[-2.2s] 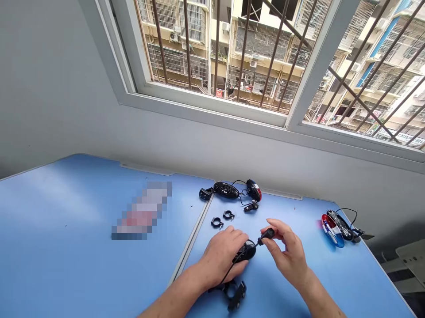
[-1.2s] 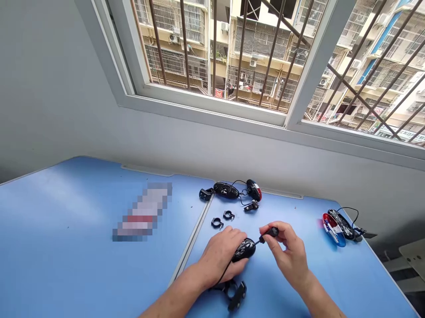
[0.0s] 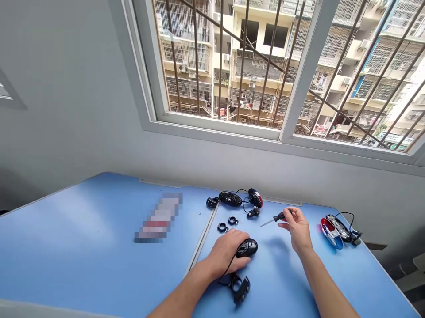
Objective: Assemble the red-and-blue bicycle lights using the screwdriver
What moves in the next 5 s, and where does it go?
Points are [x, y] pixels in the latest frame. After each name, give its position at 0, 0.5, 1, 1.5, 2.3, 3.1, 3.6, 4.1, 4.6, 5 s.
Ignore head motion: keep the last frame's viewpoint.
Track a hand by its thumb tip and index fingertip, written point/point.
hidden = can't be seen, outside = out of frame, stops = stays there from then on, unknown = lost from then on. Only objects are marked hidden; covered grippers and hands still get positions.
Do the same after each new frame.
black-handled screwdriver: [276, 218] [275, 233] [276, 245] [279, 246] stops
black oval bicycle light with wired switch: [245, 248] [246, 249] [239, 253] [236, 247] [238, 247] [242, 250] [243, 250] [241, 250] stops
black ring clamp: [222, 228] [222, 228] [222, 228] [222, 228] [222, 228] [222, 228] [223, 227] [242, 225] [244, 238] [240, 243]
left hand: [244, 260]/[248, 247] [241, 263]/[252, 240] [236, 267]/[243, 244] [234, 262]/[242, 242] [243, 272]/[245, 238] [235, 262]/[246, 240] [237, 263]/[244, 246] [232, 262]/[243, 243] [235, 259]/[246, 237] [236, 260]/[248, 240]
right hand: [283, 209]/[285, 211] [280, 230]/[283, 232] [283, 247]/[279, 240] [249, 248]/[238, 248] [242, 259]/[244, 259] [227, 227]/[229, 224] [225, 231]/[225, 228] [243, 231]/[238, 221] [253, 240]/[242, 237] [250, 242]/[239, 241]

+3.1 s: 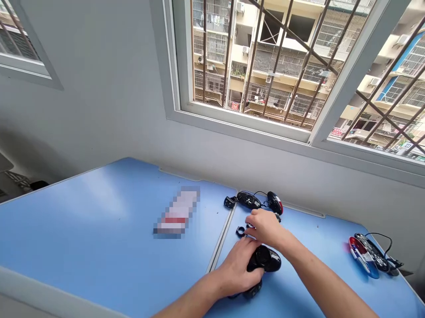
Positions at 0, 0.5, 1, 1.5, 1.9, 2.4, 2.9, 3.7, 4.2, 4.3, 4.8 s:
black oval bicycle light with wired switch: [264, 260] [264, 260] [263, 259] [262, 259] [261, 259] [260, 260] [260, 260] [260, 261] [257, 254] [255, 253] [247, 257]
black ring clamp: [241, 232] [242, 229] [269, 234] [269, 248] [265, 253] [265, 254] [264, 255] [264, 255] [259, 250] [257, 249] [255, 248]
left hand: [257, 272]/[268, 249] [258, 274]/[266, 255] [253, 272]/[264, 252] [257, 269]/[268, 246] [259, 271]/[272, 251] [260, 262]/[274, 254] [259, 262]/[273, 252] [262, 263]/[272, 256] [256, 255]/[263, 251] [253, 257]/[261, 253] [252, 253]/[257, 249]
right hand: [247, 230]/[248, 227] [244, 234]/[243, 230] [269, 241]/[262, 228] [278, 251]/[267, 246] [275, 254]/[263, 251] [275, 255]/[261, 253] [276, 256]/[262, 255] [276, 258]/[261, 253] [271, 234]/[264, 236] [262, 231]/[255, 233] [255, 251]/[245, 253]

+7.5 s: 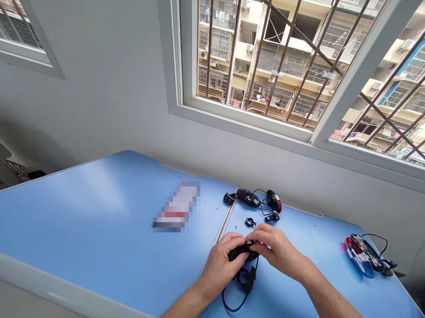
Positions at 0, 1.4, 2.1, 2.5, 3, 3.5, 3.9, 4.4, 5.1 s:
black oval bicycle light with wired switch: [244, 252] [247, 251] [254, 251] stops
black ring clamp: [249, 246] [251, 247] [259, 242] [263, 239] [263, 240] stops
small screw: [236, 227] hidden [265, 247] [268, 243] hidden hidden hidden hidden hidden
left hand: [245, 253]/[254, 246] [246, 254]/[256, 250] [261, 246]/[263, 245] [262, 244]/[265, 244] [263, 245]/[266, 244] [262, 247]/[266, 245] [262, 249]/[267, 245] [263, 248]/[267, 245] [260, 251]/[267, 244]
right hand: [255, 245]/[244, 245] [220, 219]/[220, 212] [272, 248]/[264, 250] [273, 244]/[268, 248] [274, 242]/[265, 244] [272, 247]/[264, 245] [273, 251]/[262, 247] [275, 254]/[263, 247] [270, 244]/[263, 242]

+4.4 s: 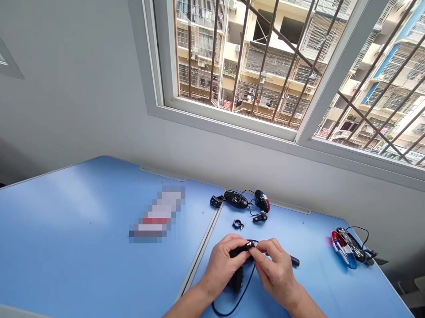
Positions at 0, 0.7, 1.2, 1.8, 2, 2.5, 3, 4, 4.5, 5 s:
black-handled screwdriver: [294, 261] [294, 261] [294, 261] [294, 261] [294, 261] [294, 261] [294, 261] [283, 254] [282, 250] [262, 243]
right hand: [261, 256]/[248, 250] [256, 246]/[249, 244] [257, 246]/[249, 243] [257, 244]/[251, 243] [257, 244]/[253, 243] [257, 246]/[251, 245] [256, 247]/[251, 247] [292, 259]/[286, 257] [288, 251]/[286, 243] [267, 247]/[261, 240]

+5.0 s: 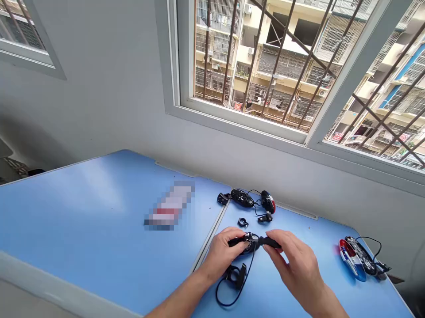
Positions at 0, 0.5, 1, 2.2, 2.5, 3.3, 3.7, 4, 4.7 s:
black-handled screwdriver: [266, 241] [259, 236] [259, 237] [257, 233] stops
right hand: [270, 245]/[265, 238] [264, 241]/[254, 233] [264, 242]/[256, 227] [265, 240]/[257, 217] [261, 237]/[257, 220] [263, 235]/[263, 229] [264, 237]/[256, 220] [267, 237]/[257, 219] [264, 237]/[256, 225]

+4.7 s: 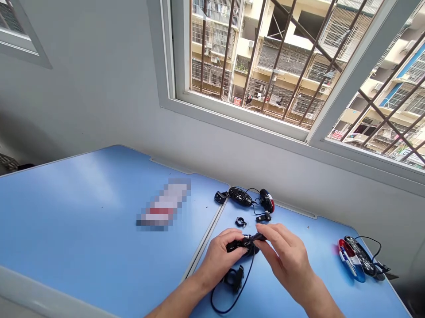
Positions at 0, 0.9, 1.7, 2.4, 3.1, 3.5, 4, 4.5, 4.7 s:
black-handled screwdriver: [257, 238] [260, 242] [257, 239] [258, 241] [256, 241] [258, 245] [259, 248] [257, 241] [254, 239]
right hand: [263, 240]/[254, 228] [268, 248]/[254, 228] [255, 242]/[255, 229] [263, 245]/[255, 236] [259, 246]/[252, 232] [266, 251]/[251, 236] [259, 251]/[252, 243] [257, 244]/[251, 232] [260, 244]/[252, 227]

